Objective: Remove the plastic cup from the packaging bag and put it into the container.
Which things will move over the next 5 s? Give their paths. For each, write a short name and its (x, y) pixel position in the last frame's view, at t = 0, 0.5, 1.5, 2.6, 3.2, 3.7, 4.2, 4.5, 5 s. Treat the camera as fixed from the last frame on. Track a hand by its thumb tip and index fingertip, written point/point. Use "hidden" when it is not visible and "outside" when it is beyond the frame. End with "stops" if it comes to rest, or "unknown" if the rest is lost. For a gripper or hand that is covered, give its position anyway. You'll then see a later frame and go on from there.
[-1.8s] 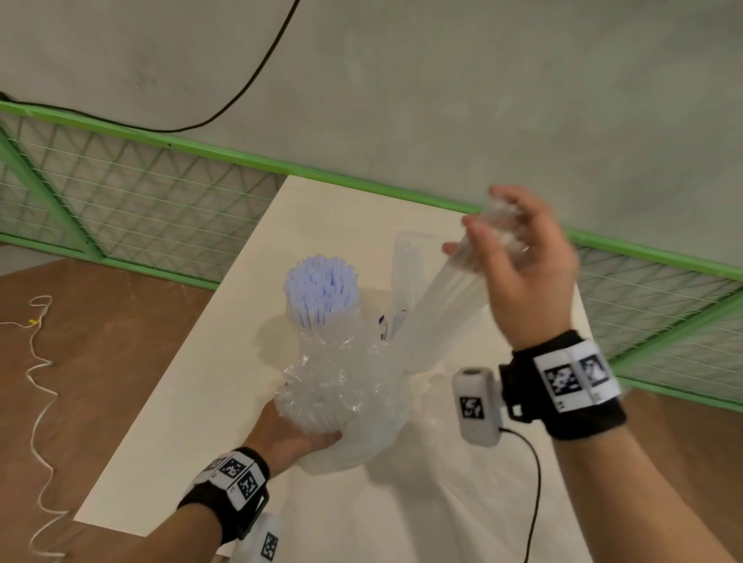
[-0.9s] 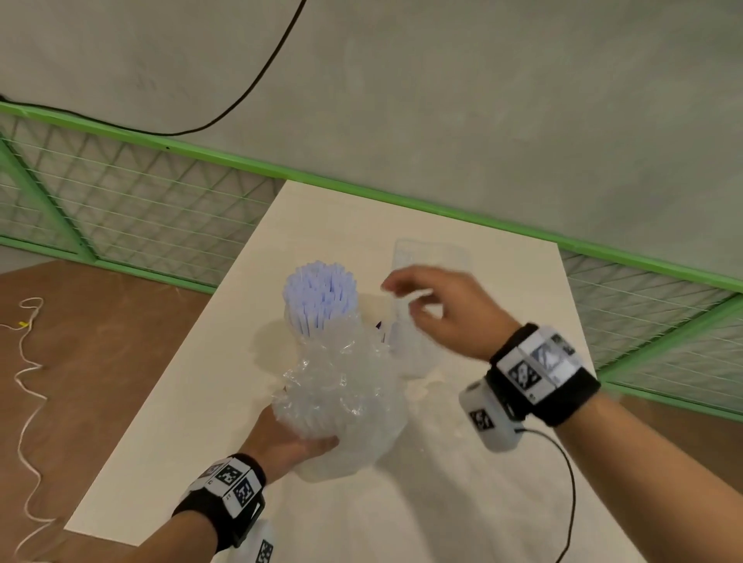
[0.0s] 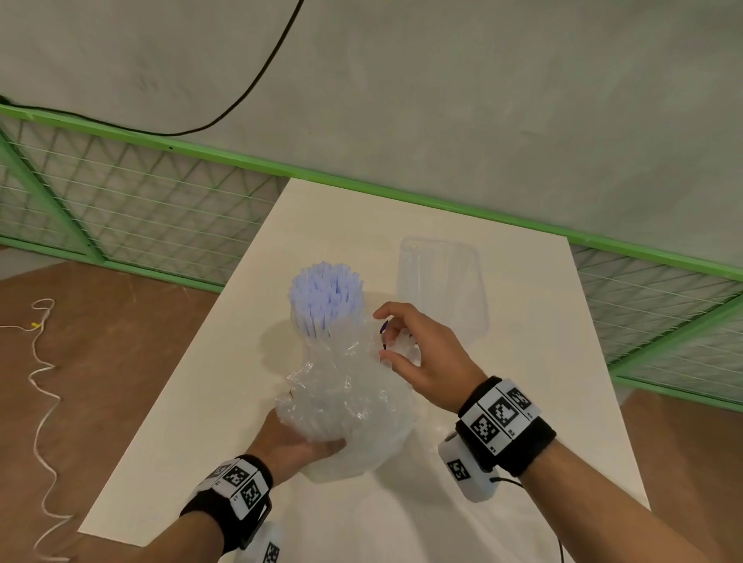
small bunch of clear straws: (398, 354) (395, 358) (463, 291) (423, 293) hidden hidden hidden hidden hidden
small bunch of clear straws: hidden hidden hidden hidden hidden hidden (393, 360) (394, 359) (406, 345)
right hand: (379, 351)/(376, 316) (387, 341)/(379, 318) (483, 224)/(499, 199) (406, 267)/(400, 239) (403, 289)/(369, 266) (373, 361)/(364, 330) (376, 349)/(373, 335) (372, 350)/(373, 334) (398, 302)/(403, 279)

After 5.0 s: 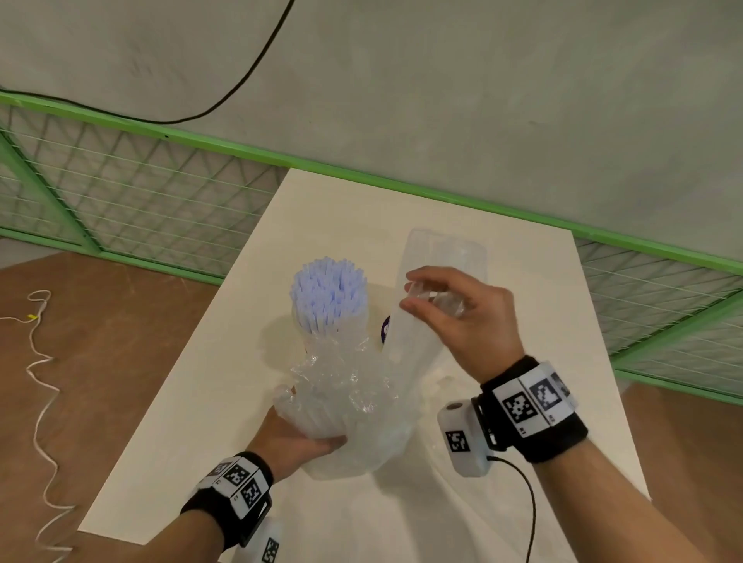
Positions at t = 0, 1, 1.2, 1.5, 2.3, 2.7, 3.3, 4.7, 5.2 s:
small bunch of clear straws: (412, 346) (520, 220) (459, 285) hidden hidden hidden hidden hidden hidden
right hand: (404, 301)/(410, 278) (541, 147)/(569, 122) (462, 227)/(460, 213) (423, 274)/(426, 222) (447, 284)/(436, 220) (401, 292)/(411, 225) (425, 269)/(428, 225) (378, 374)/(363, 340) (379, 359)/(373, 346)

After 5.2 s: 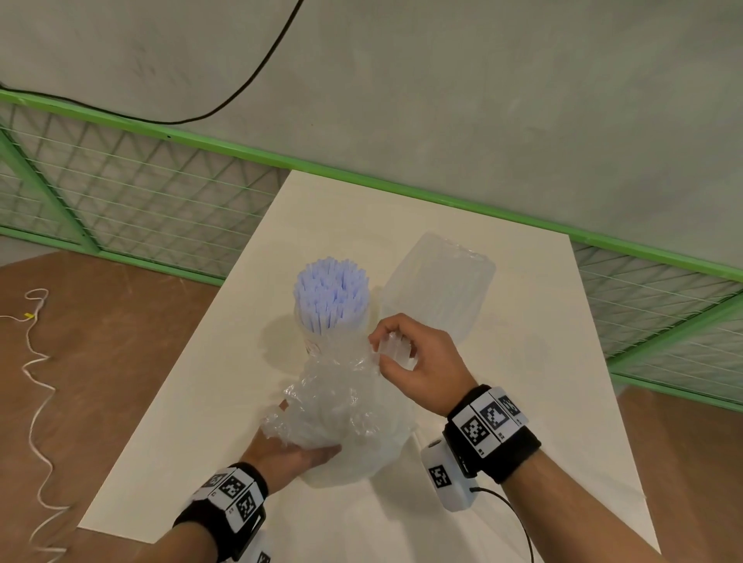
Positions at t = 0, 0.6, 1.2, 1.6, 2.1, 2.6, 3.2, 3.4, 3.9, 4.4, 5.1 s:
small bunch of clear straws: (394, 362) (394, 364) (402, 364) (438, 337) (492, 264) hidden hidden hidden hidden hidden hidden
right hand: (380, 357)/(375, 344) (371, 355)/(373, 341) (391, 331)/(394, 311) (447, 281)/(466, 255) (523, 192)/(542, 167) (429, 286)/(442, 233) (433, 255)/(436, 220) (436, 289)/(407, 266) (367, 363)/(364, 302) (366, 370)/(360, 333) (368, 359)/(356, 340)

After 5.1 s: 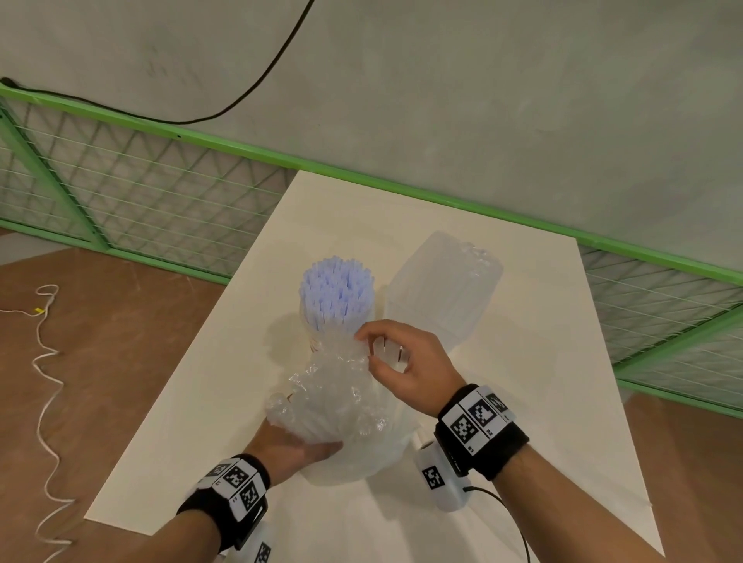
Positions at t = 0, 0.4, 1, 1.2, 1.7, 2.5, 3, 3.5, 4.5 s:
large bundle of clear straws in plastic bag: (340, 406) (341, 407) (341, 407) (340, 406) (340, 407) (344, 407) (368, 430) (369, 432) (353, 404)
small bunch of clear straws: (390, 363) (401, 355) (502, 277) (537, 229) hidden hidden hidden hidden hidden
left hand: (346, 446)/(336, 407) (344, 445)/(332, 409) (343, 447)/(331, 412) (343, 446)/(328, 413) (342, 448)/(327, 409) (345, 448)/(338, 418) (367, 514)/(372, 412) (362, 475)/(349, 384) (368, 450)/(353, 359)
right hand: (372, 358)/(361, 339) (384, 332)/(387, 305) (556, 207)/(597, 161) (586, 168)/(639, 123) (439, 273)/(437, 247) (374, 490)/(401, 353) (379, 475)/(371, 368) (386, 481)/(379, 366) (351, 441)/(363, 352)

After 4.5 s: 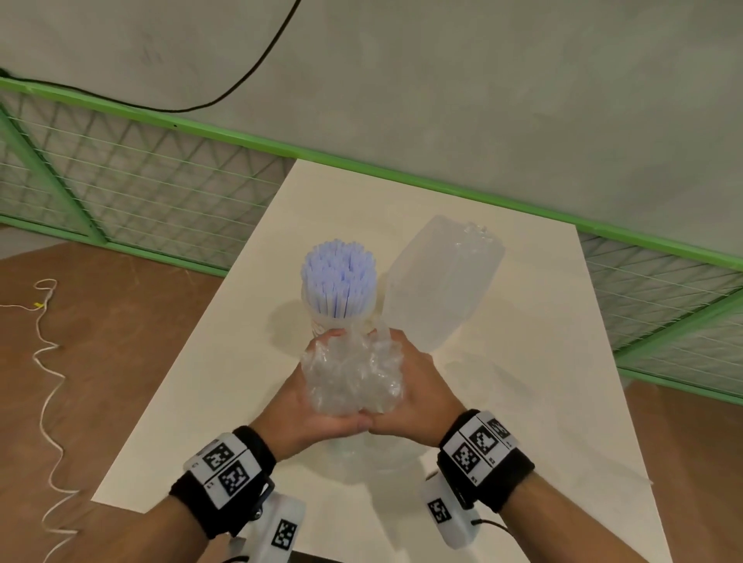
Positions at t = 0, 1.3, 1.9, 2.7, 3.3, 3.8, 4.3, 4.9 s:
large bundle of clear straws in plastic bag: (355, 383) (340, 373) (336, 368) (334, 368) (328, 365) (323, 366) (321, 367) (317, 367)
small bunch of clear straws: hidden hidden hidden hidden (385, 396) (386, 385) (389, 365) (393, 345)
left hand: (371, 426)/(354, 338) (361, 415)/(342, 342) (356, 414)/(344, 357) (348, 401)/(339, 358) (351, 399)/(339, 352) (348, 399)/(336, 355) (345, 401)/(329, 352) (343, 404)/(327, 360)
right hand: (354, 419)/(364, 333) (339, 420)/(359, 321) (331, 424)/(356, 318) (346, 434)/(390, 322) (358, 396)/(376, 345) (370, 373)/(372, 355) (376, 350)/(377, 329) (386, 325)/(385, 302)

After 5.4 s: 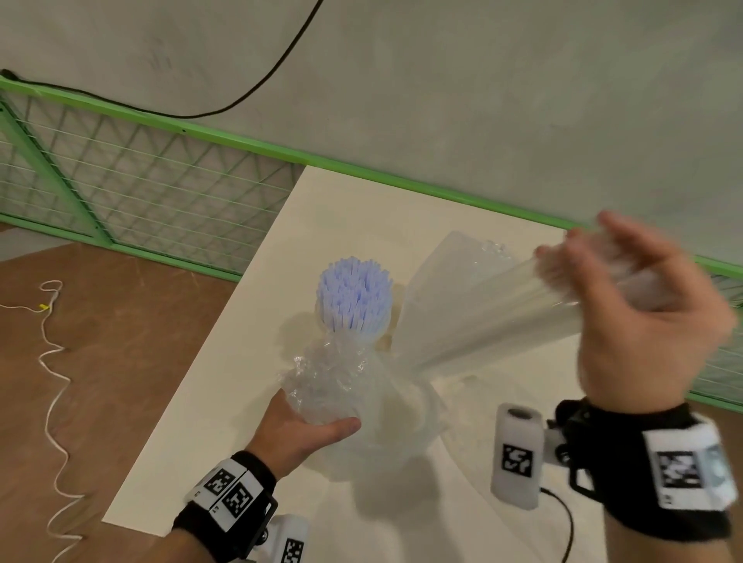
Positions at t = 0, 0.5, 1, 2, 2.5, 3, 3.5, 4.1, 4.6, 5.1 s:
small bunch of clear straws: (522, 308) (482, 279) hidden hidden hidden hidden hidden hidden hidden hidden
small bunch of clear straws: hidden hidden hidden hidden (393, 365) (389, 366) (407, 362) (431, 356) (577, 242) (463, 295)
left hand: (359, 427)/(345, 384) (359, 426)/(342, 381) (359, 427)/(343, 384) (371, 440)/(356, 374) (365, 439)/(351, 382) (361, 437)/(346, 380) (357, 443)/(346, 388) stops
right hand: (577, 248)/(605, 221) (491, 231)/(495, 207) (459, 282)/(444, 249) (386, 387)/(358, 339) (380, 380)/(364, 349) (374, 373)/(365, 348) (394, 347)/(395, 322) (427, 323)/(435, 299) (653, 168)/(683, 141) (464, 272)/(463, 249)

